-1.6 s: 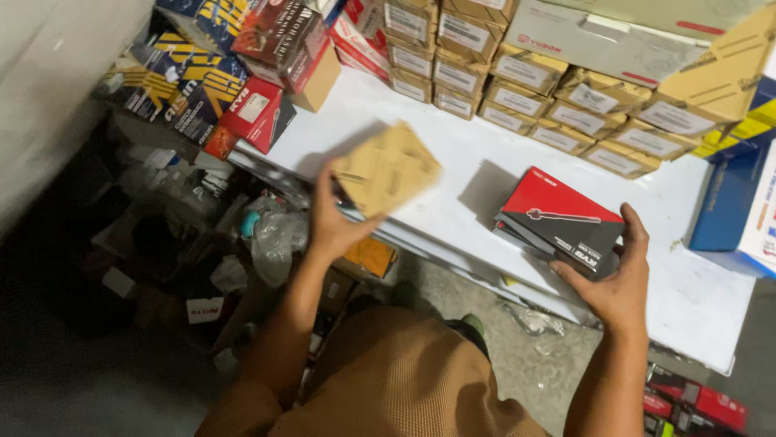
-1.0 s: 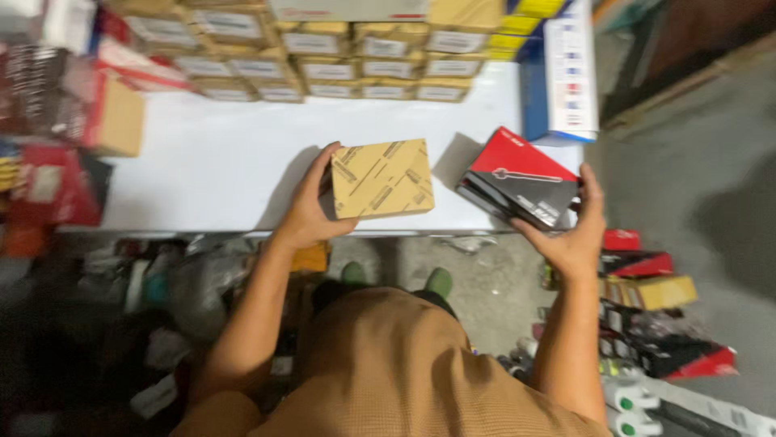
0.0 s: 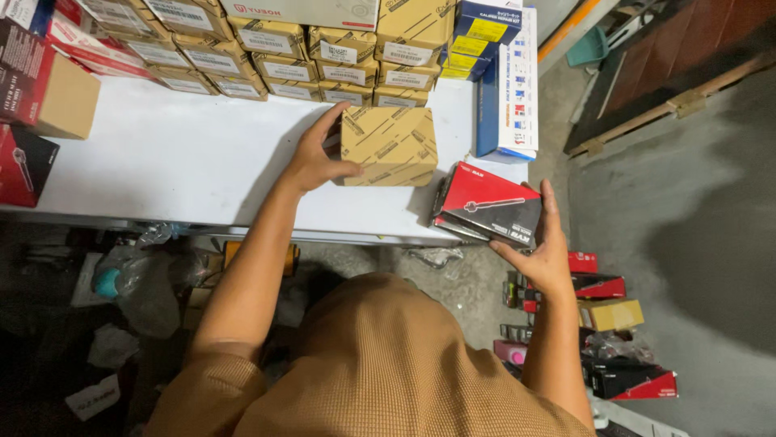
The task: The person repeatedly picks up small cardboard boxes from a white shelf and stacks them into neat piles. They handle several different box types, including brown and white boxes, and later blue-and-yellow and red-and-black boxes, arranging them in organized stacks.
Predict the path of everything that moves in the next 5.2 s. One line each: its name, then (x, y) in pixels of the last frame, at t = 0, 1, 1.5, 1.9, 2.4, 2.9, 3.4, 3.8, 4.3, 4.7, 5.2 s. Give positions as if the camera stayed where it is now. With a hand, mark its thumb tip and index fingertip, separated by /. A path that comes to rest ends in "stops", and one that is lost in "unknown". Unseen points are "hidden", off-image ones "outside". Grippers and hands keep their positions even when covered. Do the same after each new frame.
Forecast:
tan printed cardboard box: (388, 146) (348, 155) (405, 180) (402, 169) (398, 151) stops
stack of red-and-black KYB boxes: (489, 208) (477, 199) (427, 122) (415, 113) (384, 107) stops
small red KYB box: (22, 166) (22, 166) (22, 166) (22, 166) (22, 166) (22, 166) outside (41, 189) (288, 209) (403, 188) (393, 183)
left hand: (359, 172)/(349, 104) (319, 194)/(311, 115) (387, 186)/(366, 119) (384, 173)/(361, 119) (344, 163)/(312, 122) outside (7, 166)/outside (68, 209)/(6, 206) (262, 241)/(251, 187) (373, 214)/(363, 166) (316, 201)/(296, 173)
right hand: (492, 247)/(547, 180) (477, 240)/(534, 178) (436, 174)/(495, 90) (462, 158)/(467, 122) (446, 164)/(493, 131) (270, 240)/(275, 197) (233, 253)/(226, 219) (266, 246)/(262, 224) (299, 243)/(322, 173) (407, 221)/(446, 178) (383, 233)/(411, 212)

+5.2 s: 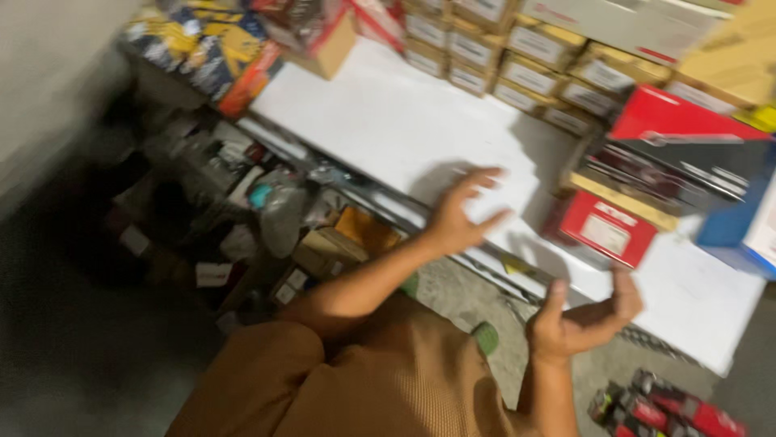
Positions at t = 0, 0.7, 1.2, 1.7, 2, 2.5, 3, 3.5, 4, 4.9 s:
stack of blue-and-yellow boxes: (206, 51) (206, 51) (214, 46) (216, 60) (210, 67) (199, 61) (208, 112) (449, 126) (455, 148) (455, 148)
left hand: (493, 211)/(488, 176) (149, 75)/(200, 77) (187, 72)/(212, 70) (186, 104)/(199, 93) (182, 123)/(198, 111) (167, 127)/(186, 100) (184, 185)/(196, 164) (391, 191)/(389, 176) (311, 151)/(286, 152) (314, 242)/(316, 244)
right hand: (562, 275)/(612, 269) (426, 234)/(440, 208) (427, 234)/(440, 208) (415, 216)/(425, 190) (321, 119)/(333, 78) (192, 51)/outside (216, 105)/(228, 7) (447, 131)/(546, 62) (493, 182)/(600, 151) (419, 317)/(415, 306)

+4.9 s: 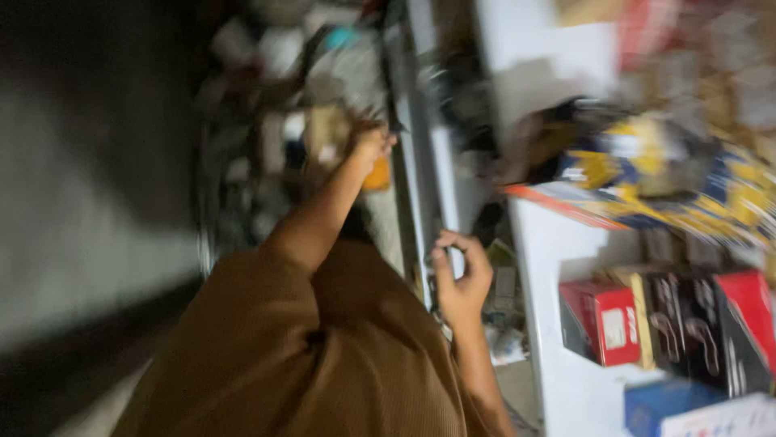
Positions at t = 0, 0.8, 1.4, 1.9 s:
left hand: (389, 113)/(389, 117) (254, 178)/(258, 186) (307, 150)/(308, 160) outside
right hand: (437, 250)/(444, 240) (397, 296)/(399, 287) (395, 307)/(397, 298) (414, 169)/(419, 157)

